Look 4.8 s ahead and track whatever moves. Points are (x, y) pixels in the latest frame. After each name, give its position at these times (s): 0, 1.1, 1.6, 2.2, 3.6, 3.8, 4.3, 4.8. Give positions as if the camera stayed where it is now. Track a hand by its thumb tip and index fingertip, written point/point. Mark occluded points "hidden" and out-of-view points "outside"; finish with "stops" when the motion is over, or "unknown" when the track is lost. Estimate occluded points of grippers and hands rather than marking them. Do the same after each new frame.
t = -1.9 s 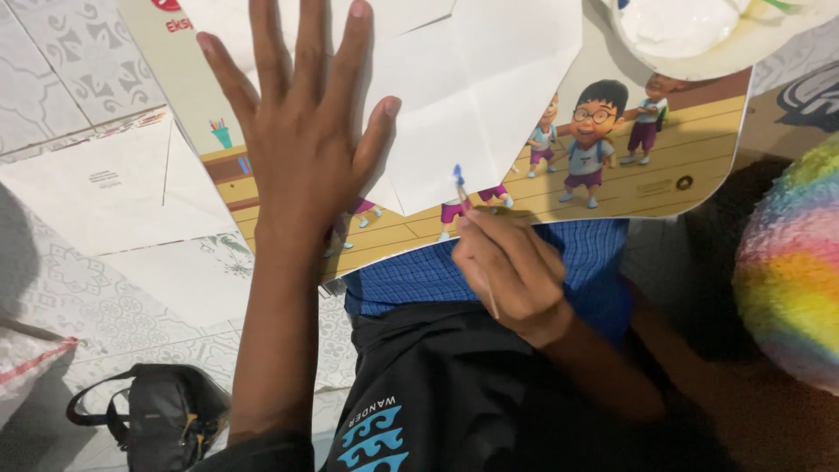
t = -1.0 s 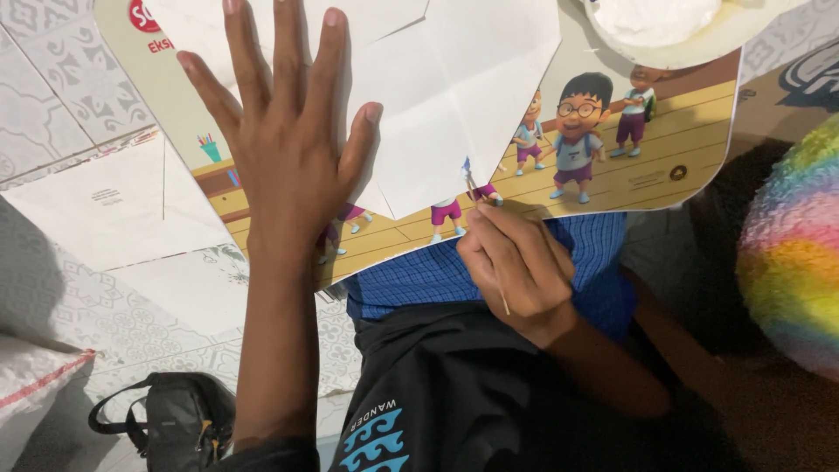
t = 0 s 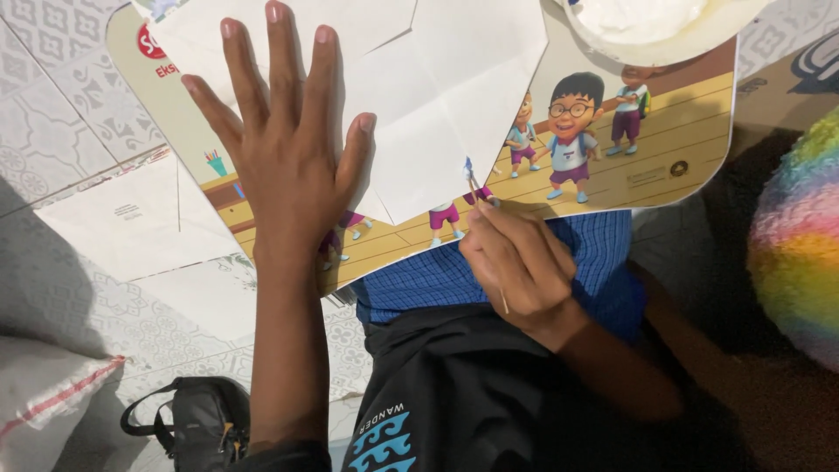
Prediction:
thin wooden glue brush with blue tip: (486, 235) (484, 236) (485, 239) (484, 237) (431, 259) (427, 267) (454, 255) (474, 243)
right hand: (484, 220)/(473, 209) (478, 220)/(472, 213) (483, 225)/(474, 214) (478, 221)/(470, 216) (424, 250)/(413, 244) (421, 257)/(410, 250) (450, 239)/(437, 229) (475, 226)/(463, 216)

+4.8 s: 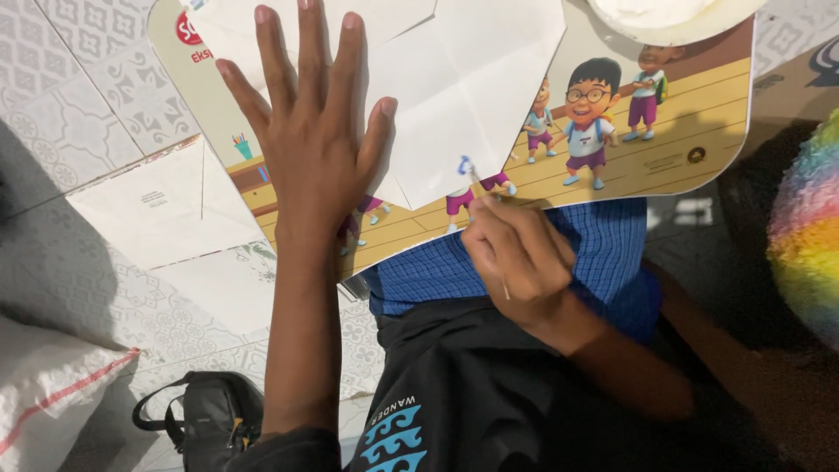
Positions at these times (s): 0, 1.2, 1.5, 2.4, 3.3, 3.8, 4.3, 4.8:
thin wooden glue brush with blue tip: (488, 227) (498, 224) (450, 240) (781, 39) (788, 3) (767, 27) (655, 177) (589, 184)
left hand: (394, 95)/(353, 19) (392, 97)/(353, 21) (393, 94)/(355, 17) (388, 101)/(334, 22) (381, 94)/(330, 23) (380, 97)/(334, 31) (391, 101)/(343, 33) (390, 100)/(342, 34)
right hand: (488, 211)/(477, 198) (496, 205)/(488, 197) (440, 238)/(435, 225) (789, 24)/(790, 21) outside outside (618, 150)/(638, 136) (552, 182)/(562, 173)

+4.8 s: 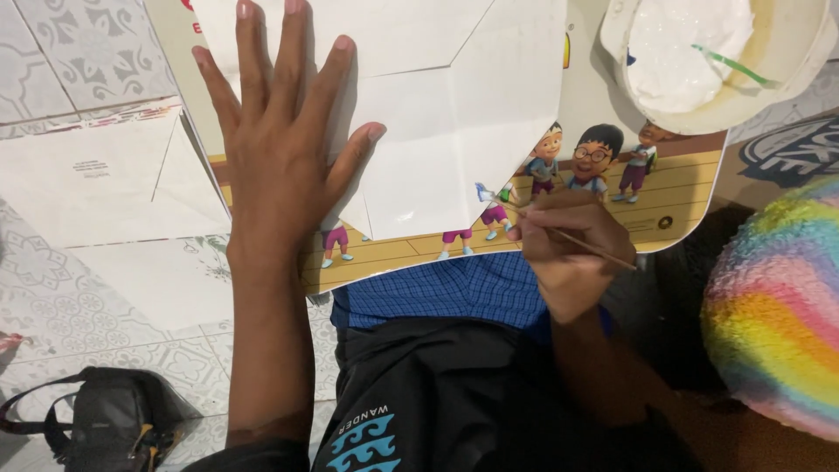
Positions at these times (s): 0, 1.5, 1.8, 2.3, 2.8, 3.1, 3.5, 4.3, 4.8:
thin wooden glue brush with blue tip: (557, 231) (541, 231) (544, 227) (543, 234) (527, 244) (536, 241) (537, 237) (518, 245) (524, 238)
right hand: (524, 222)/(537, 218) (506, 216)/(519, 215) (510, 215)/(523, 202) (511, 220)/(523, 208) (503, 220)/(507, 226) (509, 215)/(517, 225) (505, 215)/(513, 219) (499, 226)/(497, 224) (502, 222)/(504, 214)

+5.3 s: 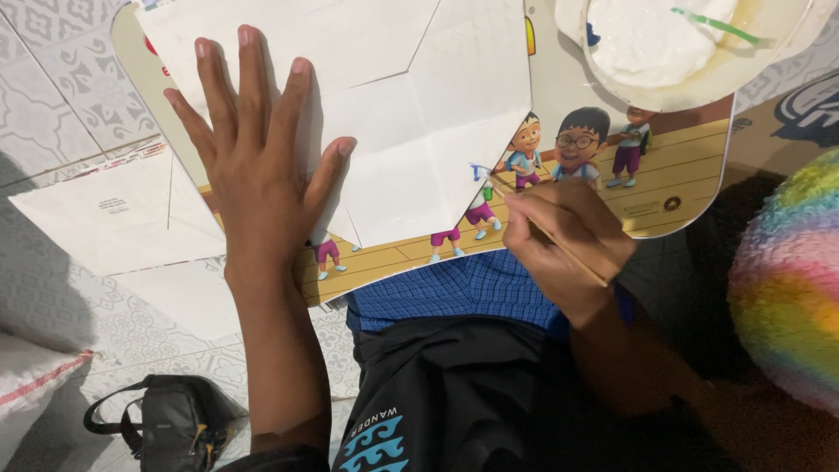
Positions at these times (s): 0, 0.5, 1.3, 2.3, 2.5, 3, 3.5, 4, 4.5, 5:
thin wooden glue brush with blue tip: (540, 224) (509, 235) (521, 222) (508, 240) (501, 241) (525, 220) (514, 223) (508, 225) (508, 223) (510, 213)
right hand: (520, 194)/(516, 192) (499, 205)/(493, 210) (510, 197)/(502, 197) (494, 213)/(489, 220) (489, 211)/(485, 225) (518, 197)/(507, 193) (502, 196)/(495, 200) (496, 200)/(489, 202) (494, 201)/(492, 204) (494, 196)/(491, 194)

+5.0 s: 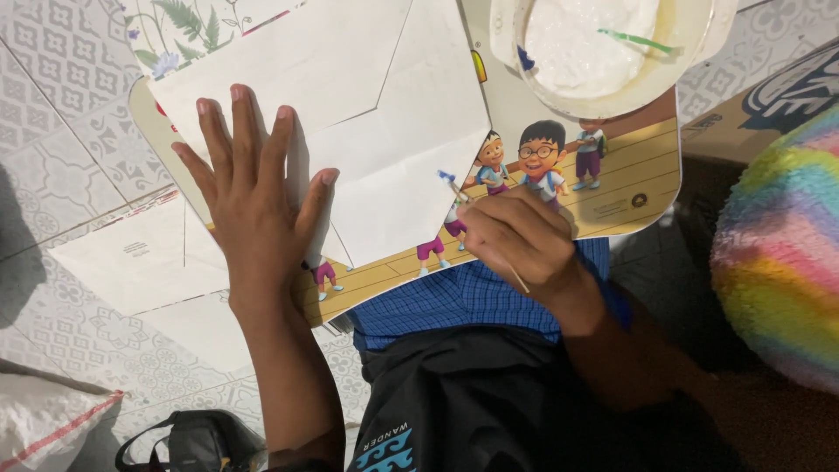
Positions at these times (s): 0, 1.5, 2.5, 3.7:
thin wooden glue brush with blue tip: (485, 231) (707, 134) (670, 155) (541, 203)
right hand: (470, 217)/(464, 215) (686, 95)/(692, 101) (647, 120)/(631, 141) (504, 200)/(513, 187)

